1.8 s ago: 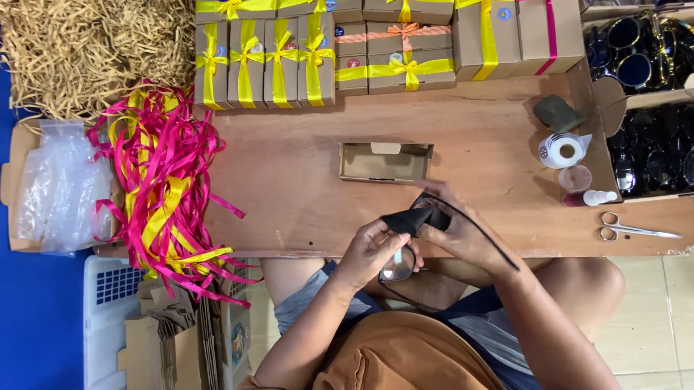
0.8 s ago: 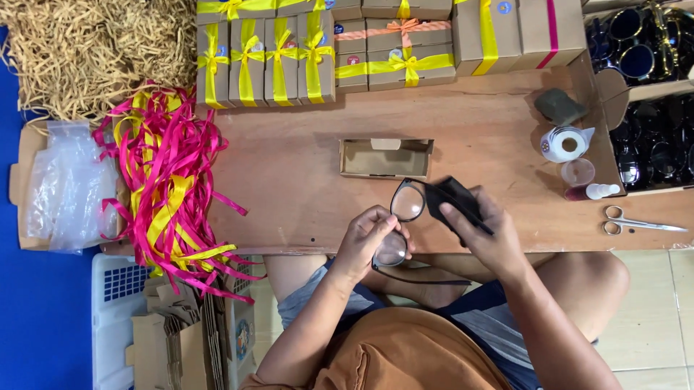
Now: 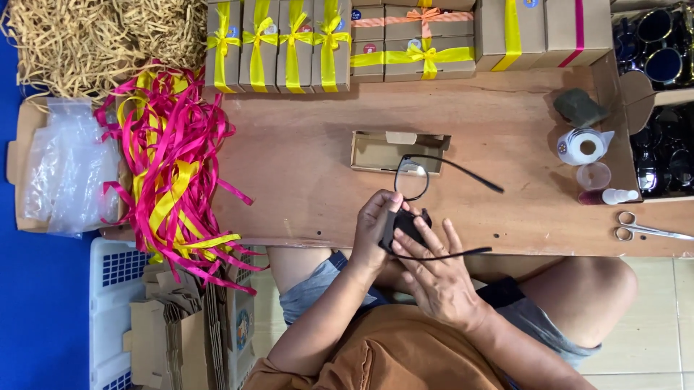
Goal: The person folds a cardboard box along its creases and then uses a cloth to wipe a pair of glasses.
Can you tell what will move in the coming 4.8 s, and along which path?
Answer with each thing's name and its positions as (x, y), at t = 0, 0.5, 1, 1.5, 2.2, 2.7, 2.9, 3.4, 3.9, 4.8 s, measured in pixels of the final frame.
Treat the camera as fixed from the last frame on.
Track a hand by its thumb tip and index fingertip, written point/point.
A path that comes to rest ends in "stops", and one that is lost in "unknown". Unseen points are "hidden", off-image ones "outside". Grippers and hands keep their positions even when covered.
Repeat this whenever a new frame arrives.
black-framed eyeglasses: (410, 206) (408, 206) (414, 205) (406, 200) (408, 203) (396, 199) (397, 199) (408, 203) (406, 200) (405, 197)
black cleaning cloth: (406, 229) (408, 225) (414, 220) (407, 222) (418, 219) (404, 217) (414, 216) (421, 216) (420, 223) (419, 223)
right hand: (404, 273)/(392, 245) (409, 260)/(401, 229) (413, 253)/(402, 229) (417, 245)/(409, 233) (446, 209)/(437, 202) (423, 221)/(395, 221) (406, 222)/(420, 203) (431, 218)/(428, 191) (426, 213)/(421, 209) (415, 229)/(413, 226)

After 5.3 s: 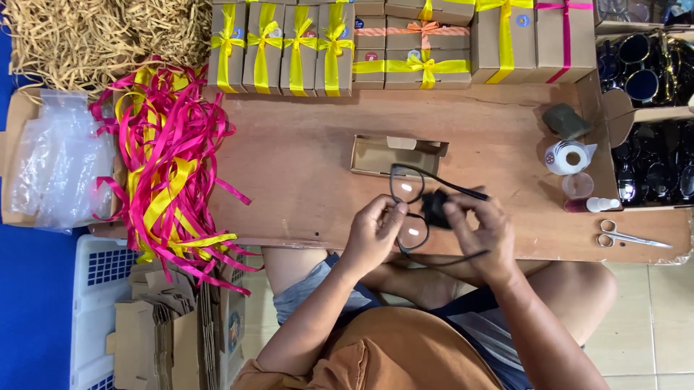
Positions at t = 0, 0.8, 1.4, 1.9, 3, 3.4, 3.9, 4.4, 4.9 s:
black-framed eyeglasses: (409, 208) (416, 224) (414, 228) (413, 227) (416, 228) (412, 225) (418, 230) (414, 222) (415, 222)
black cleaning cloth: (437, 209) (433, 200) (437, 211) (434, 219) (429, 196) (424, 196) (432, 203) (443, 214) (435, 195)
left hand: (401, 206)/(404, 213) (413, 219)/(407, 231) (414, 223)/(407, 233) (410, 222)/(403, 233) (411, 226)/(405, 236) (408, 221)/(403, 231) (414, 226)/(409, 235) (408, 217)/(405, 228) (414, 219)/(410, 228)
right hand: (448, 207)/(451, 200) (428, 201)/(433, 180) (428, 217)/(429, 195) (426, 222)/(425, 206) (461, 194)/(435, 190) (461, 193)/(432, 198) (470, 194)/(442, 198) (469, 209)/(452, 202) (442, 208)/(437, 202)

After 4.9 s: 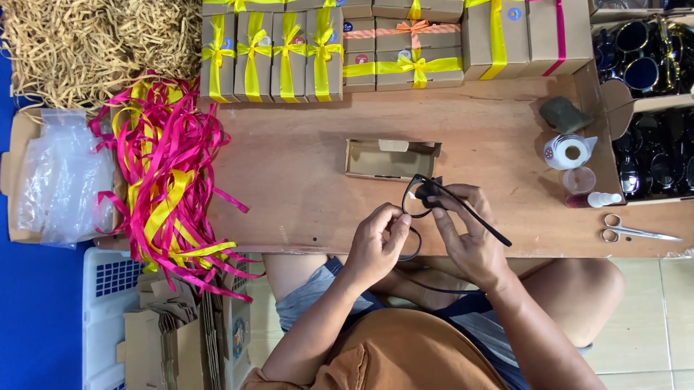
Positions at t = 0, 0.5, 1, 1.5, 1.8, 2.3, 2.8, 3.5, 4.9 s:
black-framed eyeglasses: (411, 221) (408, 221) (414, 226) (414, 228) (414, 228) (402, 219) (402, 224) (402, 206) (388, 192)
black cleaning cloth: (429, 193) (432, 202) (427, 196) (429, 200) (415, 195) (439, 198) (414, 207) (418, 226) (437, 219)
left hand: (409, 218)/(407, 227) (404, 217)/(404, 225) (412, 224)/(409, 232) (411, 225)/(408, 234) (411, 225)/(407, 235) (397, 215)/(396, 226) (396, 222)/(397, 232) (391, 203)/(400, 205) (380, 193)/(390, 194)
right hand: (437, 206)/(432, 200) (440, 214)/(440, 211) (443, 208)/(431, 196) (447, 199)/(439, 198) (431, 198)/(432, 180) (440, 204)/(442, 194) (406, 222)/(404, 219) (417, 231)/(416, 226) (460, 200)/(449, 209)

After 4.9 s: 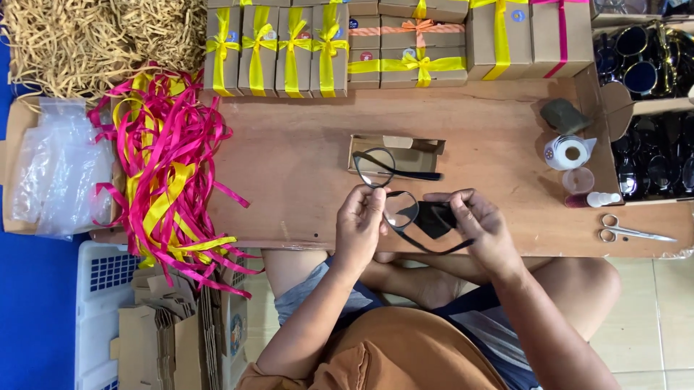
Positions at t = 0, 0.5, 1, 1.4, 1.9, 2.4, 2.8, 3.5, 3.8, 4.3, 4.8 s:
black-framed eyeglasses: (388, 191) (399, 201) (402, 203) (412, 197) (422, 189) (423, 192) (414, 192) (405, 192) (404, 192) (406, 190) (407, 200)
black cleaning cloth: (436, 218) (416, 224) (421, 220) (417, 217) (423, 218) (422, 217) (425, 212) (420, 204) (427, 212) (419, 206) (416, 222)
left hand: (380, 192)/(390, 193) (396, 203)/(398, 205) (407, 218)/(407, 208) (399, 216)/(405, 203) (408, 228)/(405, 209) (409, 206)/(407, 212) (418, 214)/(413, 213) (413, 214)/(411, 214) (415, 205)/(411, 229) (399, 200)/(400, 190) (409, 205)/(406, 204)
right hand: (459, 199)/(448, 208) (435, 219)/(425, 204) (431, 209)/(431, 186) (431, 208)/(435, 193) (444, 196)/(446, 190) (432, 206)/(437, 197) (428, 201)/(439, 181) (423, 206)/(425, 208) (431, 200)/(426, 218) (428, 202)/(427, 193) (417, 207)/(418, 206)

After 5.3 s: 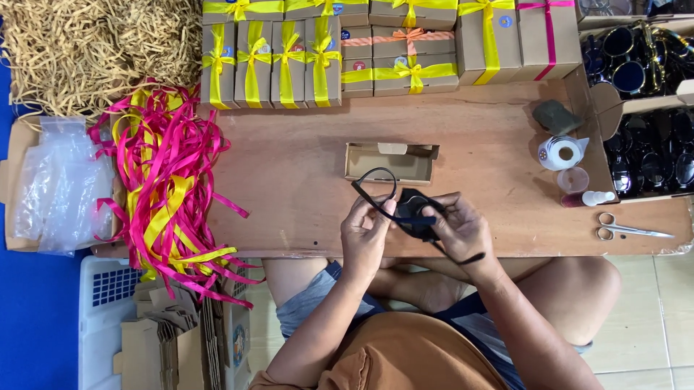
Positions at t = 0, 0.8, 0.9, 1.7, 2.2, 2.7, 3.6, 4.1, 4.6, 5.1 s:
black-framed eyeglasses: (396, 200) (398, 210) (407, 209) (414, 213) (416, 220) (416, 220) (410, 213) (416, 219) (400, 208) (401, 205)
black cleaning cloth: (416, 213) (409, 193) (416, 191) (415, 202) (426, 182) (432, 195) (445, 218) (416, 198) (419, 216) (394, 224)
left hand: (392, 203)/(394, 198) (400, 214)/(397, 209) (412, 229)/(406, 206) (380, 202)/(417, 237) (393, 208)/(419, 242) (396, 210)/(421, 244) (384, 205)/(418, 232) (397, 212)/(425, 236) (379, 205)/(398, 224) (383, 203)/(398, 225)
right hand: (427, 211)/(427, 201) (430, 201)/(428, 188) (439, 193)/(439, 179) (426, 206)/(434, 178) (436, 190)/(451, 161) (420, 197)/(435, 159) (453, 227)/(468, 194) (427, 202)/(420, 194) (438, 217)/(434, 208) (392, 239)/(383, 230)

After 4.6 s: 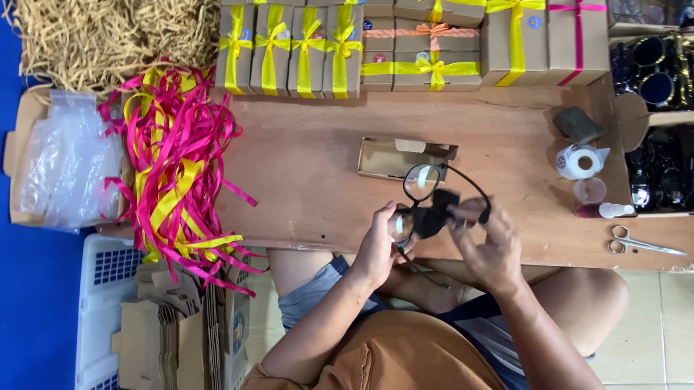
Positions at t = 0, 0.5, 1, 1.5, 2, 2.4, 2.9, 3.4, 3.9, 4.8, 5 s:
black-framed eyeglasses: (413, 206) (414, 202) (412, 200) (399, 185) (405, 190) (405, 200) (390, 194) (382, 193) (380, 195) (390, 194) (381, 193)
black cleaning cloth: (433, 214) (407, 221) (406, 220) (448, 212) (413, 218) (419, 224) (426, 215) (426, 223) (406, 217) (416, 210) (424, 211)
left hand: (391, 200)/(410, 222) (396, 199)/(410, 223) (390, 196)/(407, 218) (373, 188)/(409, 200) (388, 195)/(419, 191) (409, 203)/(414, 195) (402, 193)/(401, 190) (389, 189)/(389, 182) (387, 193)/(387, 188) (393, 195)/(398, 194) (385, 193)/(391, 191)
right hand: (453, 217)/(450, 208) (404, 236)/(396, 227) (412, 229)/(416, 231) (470, 214)/(462, 211) (431, 214)/(419, 211) (423, 221)/(424, 212) (439, 202)/(442, 197) (439, 228)/(446, 207) (411, 232)/(406, 213) (411, 230)/(414, 200) (425, 228)/(415, 199)

